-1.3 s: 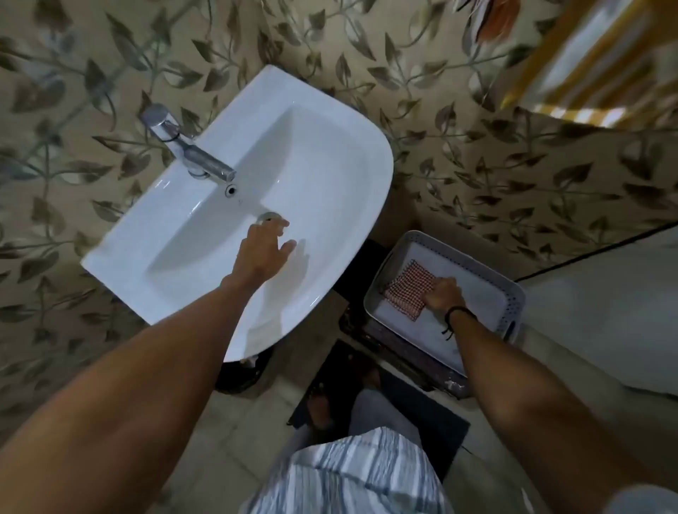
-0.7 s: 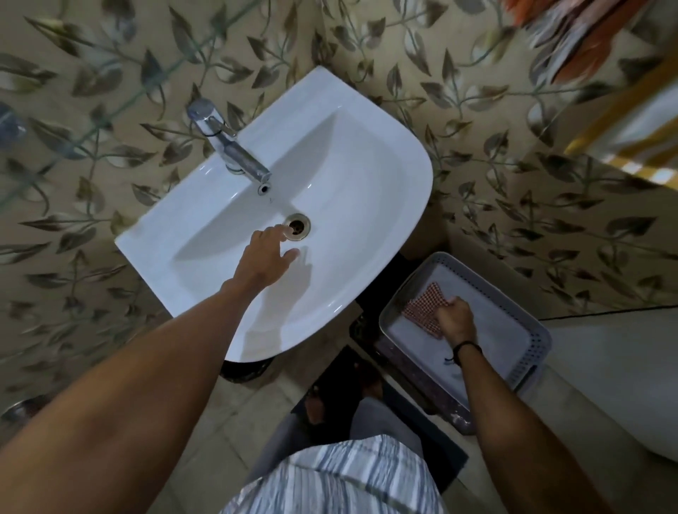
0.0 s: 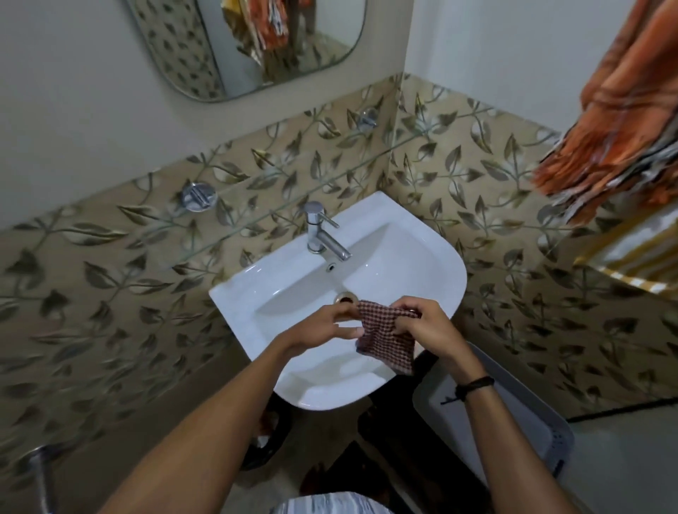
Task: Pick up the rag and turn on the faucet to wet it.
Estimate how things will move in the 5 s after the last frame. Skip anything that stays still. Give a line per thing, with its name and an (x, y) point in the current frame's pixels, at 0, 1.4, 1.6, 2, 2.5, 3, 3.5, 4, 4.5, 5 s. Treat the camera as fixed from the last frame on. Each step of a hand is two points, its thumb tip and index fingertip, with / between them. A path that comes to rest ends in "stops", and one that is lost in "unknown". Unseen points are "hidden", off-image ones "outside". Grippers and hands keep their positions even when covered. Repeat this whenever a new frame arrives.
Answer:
red and white checkered rag: (386, 334) (287, 272) (287, 271) (283, 265) (298, 255) (297, 258) (298, 264) (290, 257) (276, 271) (276, 269)
left hand: (363, 330)/(367, 315) (285, 247)/(289, 250) (275, 250)/(273, 242) (300, 279)/(296, 264) (310, 262)/(304, 232) (323, 260)/(300, 237) (326, 259)/(305, 238) (318, 258)/(303, 236) (292, 270)/(292, 253) (293, 270)/(291, 251)
right hand: (399, 328)/(389, 322) (320, 282)/(317, 269) (330, 286)/(325, 278) (349, 270)/(342, 265) (341, 256)/(336, 248) (338, 249)/(336, 248) stops

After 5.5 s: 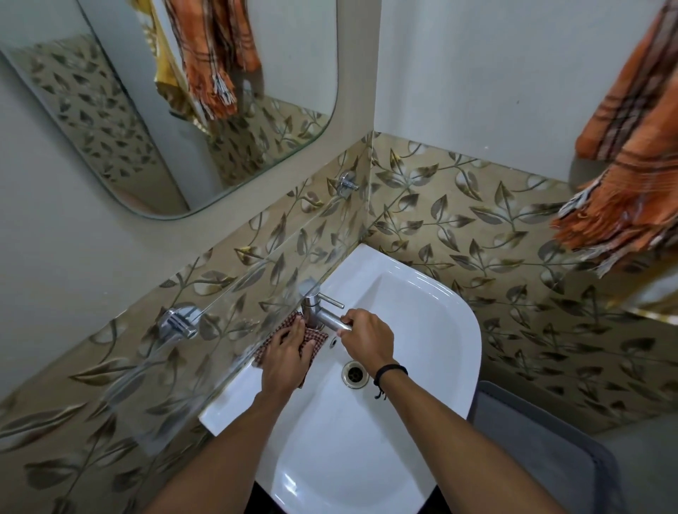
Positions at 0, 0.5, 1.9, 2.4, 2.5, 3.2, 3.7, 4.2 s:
red and white checkered rag: (290, 346) (273, 377) (251, 390) (237, 398) (236, 403) (234, 406) (240, 425) (237, 410)
left hand: (309, 341)/(300, 322) (292, 377)/(290, 350) (273, 386)/(265, 366) (263, 391)/(252, 370) (259, 402)/(245, 372) (260, 409)/(251, 373) (259, 454)/(253, 432) (263, 411)/(255, 381)

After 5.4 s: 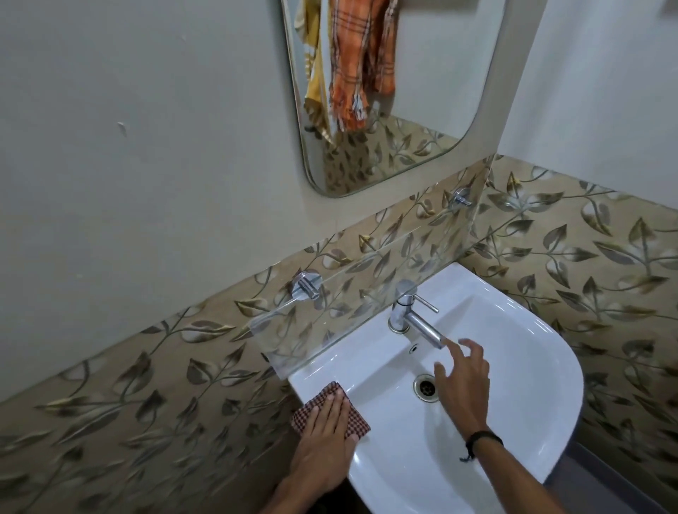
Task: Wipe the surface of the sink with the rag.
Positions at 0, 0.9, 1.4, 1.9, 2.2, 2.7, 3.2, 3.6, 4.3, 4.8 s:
red and white checkered rag: (329, 416) (336, 435) (351, 465) (343, 460) (330, 441) (328, 445) (343, 462) (363, 485) outside (470, 511)
left hand: (352, 427)/(342, 394) (302, 415)/(311, 397) (321, 411)/(317, 387) (313, 396)/(301, 366) (314, 412)/(316, 405) (319, 403)/(334, 374) (322, 404)/(323, 389) (352, 393)/(355, 377) (367, 390)/(359, 374) (363, 389)/(356, 376)
right hand: (439, 371)/(442, 349) (340, 455)/(335, 429) (347, 493)/(353, 500) (337, 470)/(335, 449) (330, 449)/(336, 405) (337, 450)/(336, 417) (346, 467)/(347, 431) (363, 494)/(364, 458) (413, 502)/(416, 498) (481, 498)/(519, 490)

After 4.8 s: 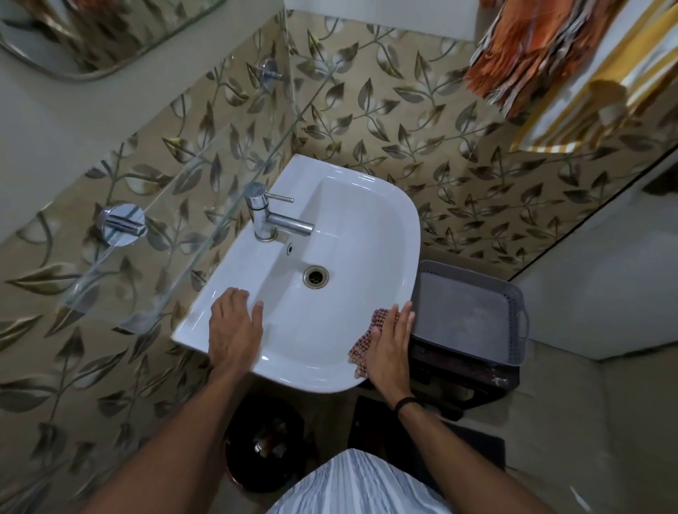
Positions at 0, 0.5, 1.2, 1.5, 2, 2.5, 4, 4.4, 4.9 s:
red and white checkered rag: (374, 341) (393, 306) (399, 281) (405, 264) (406, 246) (403, 249) (405, 236) (401, 219) (386, 202)
left hand: (255, 306)/(244, 298) (254, 307)/(244, 300) (253, 308)/(245, 301) (253, 307)/(246, 301) (254, 306)/(246, 300) (255, 302)/(247, 299) (326, 200)/(325, 201) stops
right hand: (378, 328)/(399, 307) (401, 294)/(424, 284) (403, 275)/(423, 257) (411, 254)/(426, 243) (406, 241)/(419, 222) (405, 241)/(414, 224) (405, 224)/(409, 219) (396, 210)/(400, 195) (377, 193)/(379, 176)

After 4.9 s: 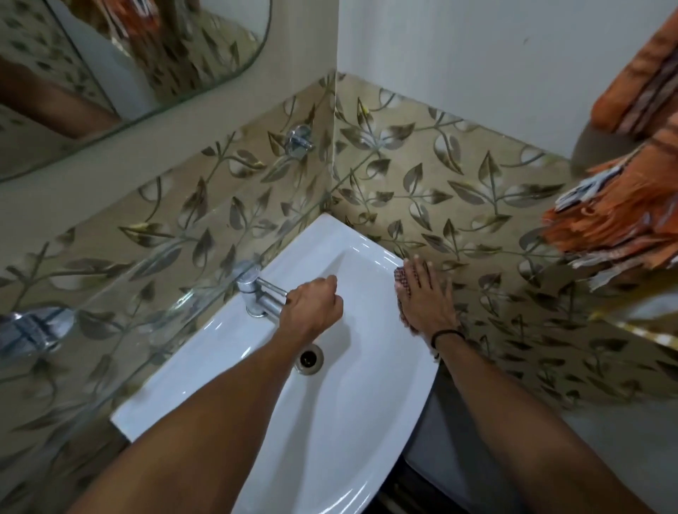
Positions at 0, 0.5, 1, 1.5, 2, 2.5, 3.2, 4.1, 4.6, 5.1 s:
red and white checkered rag: (411, 297) (411, 298) (402, 288) (388, 272) (368, 255) (390, 273) (346, 247) (350, 245) (325, 248) (337, 239)
right hand: (403, 284)/(411, 262) (410, 292)/(411, 270) (397, 284)/(399, 258) (381, 269)/(378, 246) (358, 249)/(354, 230) (381, 264)/(379, 244) (346, 242)/(342, 230) (344, 247)/(347, 228) (321, 260)/(313, 241) (330, 241)/(326, 220)

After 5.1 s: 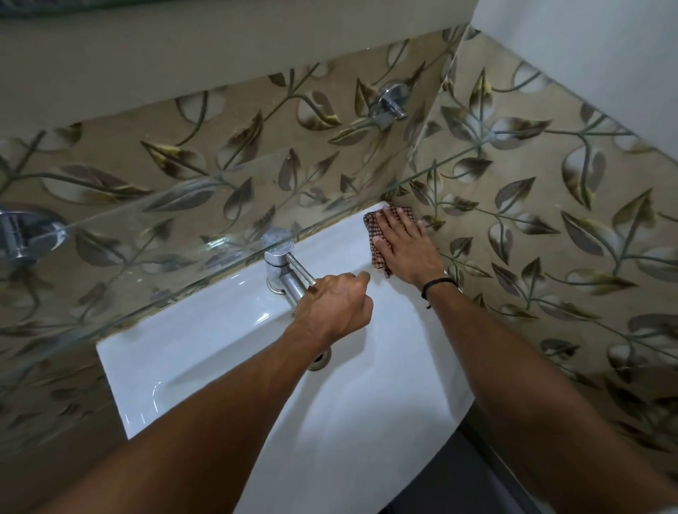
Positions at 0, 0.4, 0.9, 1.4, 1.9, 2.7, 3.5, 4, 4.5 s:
red and white checkered rag: (389, 237) (389, 239) (388, 238) (389, 236) (340, 264) (326, 269) (316, 283) (316, 278) (315, 276)
left hand: (359, 293)/(351, 293) (335, 340)/(331, 337) (260, 334)/(263, 311) stops
right hand: (380, 238)/(383, 213) (379, 240)/(382, 214) (380, 239)/(383, 214) (378, 235)/(386, 212) (330, 271)/(332, 244) (301, 278)/(296, 249) (293, 251)/(293, 259) (297, 252)/(292, 263) (313, 270)/(297, 260)

